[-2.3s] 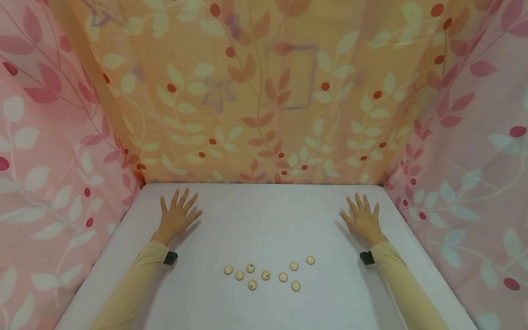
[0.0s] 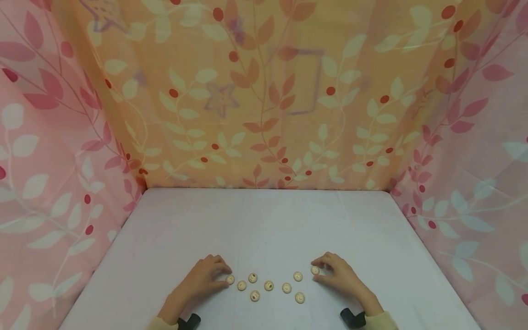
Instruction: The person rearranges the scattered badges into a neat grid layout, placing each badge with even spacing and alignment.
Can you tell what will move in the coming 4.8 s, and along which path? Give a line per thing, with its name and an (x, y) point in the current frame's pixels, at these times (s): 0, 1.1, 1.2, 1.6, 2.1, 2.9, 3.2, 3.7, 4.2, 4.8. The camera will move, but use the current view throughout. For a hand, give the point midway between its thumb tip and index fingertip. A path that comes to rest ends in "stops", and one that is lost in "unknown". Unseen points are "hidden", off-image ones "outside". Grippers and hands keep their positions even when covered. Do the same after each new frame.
round cream badge: (230, 280) (231, 271) (232, 268) (235, 256) (237, 240) (238, 227) (239, 224) stops
left hand: (228, 281) (229, 274) (230, 271) (234, 257) (235, 243) (236, 229) (237, 225) (238, 224) (238, 225) (236, 230)

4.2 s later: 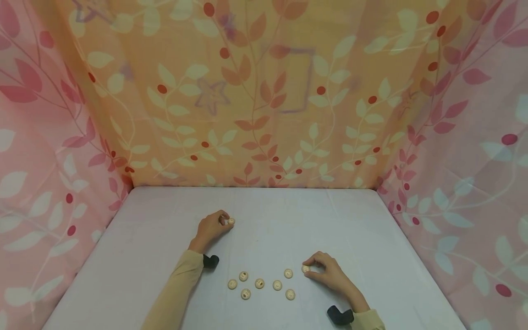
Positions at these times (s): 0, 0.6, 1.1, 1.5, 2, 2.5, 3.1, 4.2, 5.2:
round cream badge: (232, 284) (232, 284) (232, 284) (232, 284) (232, 284) (232, 284) (232, 284) (232, 283) (221, 253)
left hand: (228, 223) (227, 229) (225, 237) (225, 246) (228, 259) (231, 272) (234, 284) (230, 286) (219, 256)

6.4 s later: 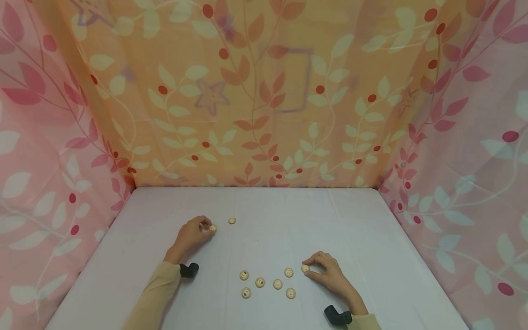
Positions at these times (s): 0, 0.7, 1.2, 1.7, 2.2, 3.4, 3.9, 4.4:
left hand: (210, 230) (209, 224) (209, 223) (209, 224) (210, 223) (214, 227) (220, 239) (231, 255)

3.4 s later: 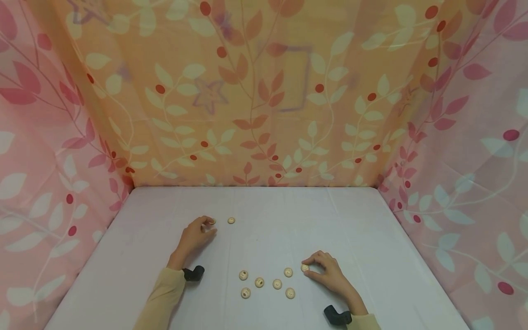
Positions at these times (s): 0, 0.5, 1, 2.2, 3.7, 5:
round cream badge with dark mark: (243, 275) (243, 275) (243, 275) (244, 277) (237, 271) (211, 244)
left hand: (212, 227) (219, 239) (230, 255) (241, 280) (234, 275) (207, 247)

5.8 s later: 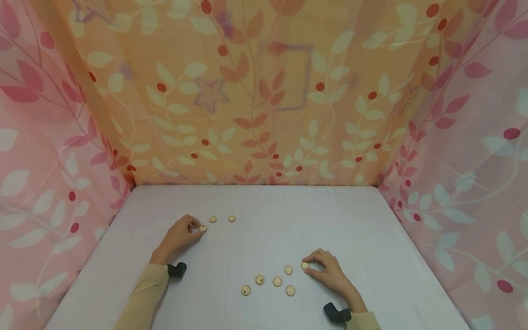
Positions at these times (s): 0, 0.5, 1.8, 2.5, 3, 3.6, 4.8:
round cream badge with dark mark: (202, 228) (199, 222) (195, 219) stops
left hand: (198, 231) (194, 224) (191, 222) (189, 223) (191, 221) (190, 221) (198, 232)

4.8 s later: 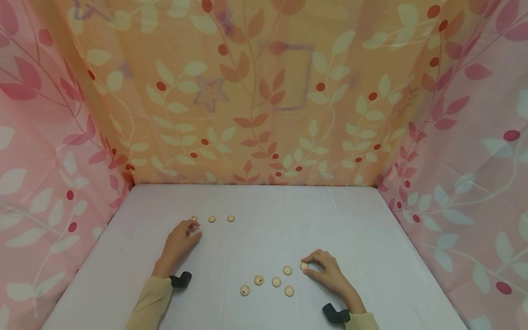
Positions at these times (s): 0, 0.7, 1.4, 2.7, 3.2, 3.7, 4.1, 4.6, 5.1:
round cream badge with dark mark: (244, 291) (244, 291) (244, 291) (244, 291) (245, 291) (245, 291) (242, 282) (236, 267) (233, 256)
left hand: (197, 231) (207, 243) (220, 256) (245, 293) (246, 296) (244, 294) (243, 286) (236, 269) (232, 258)

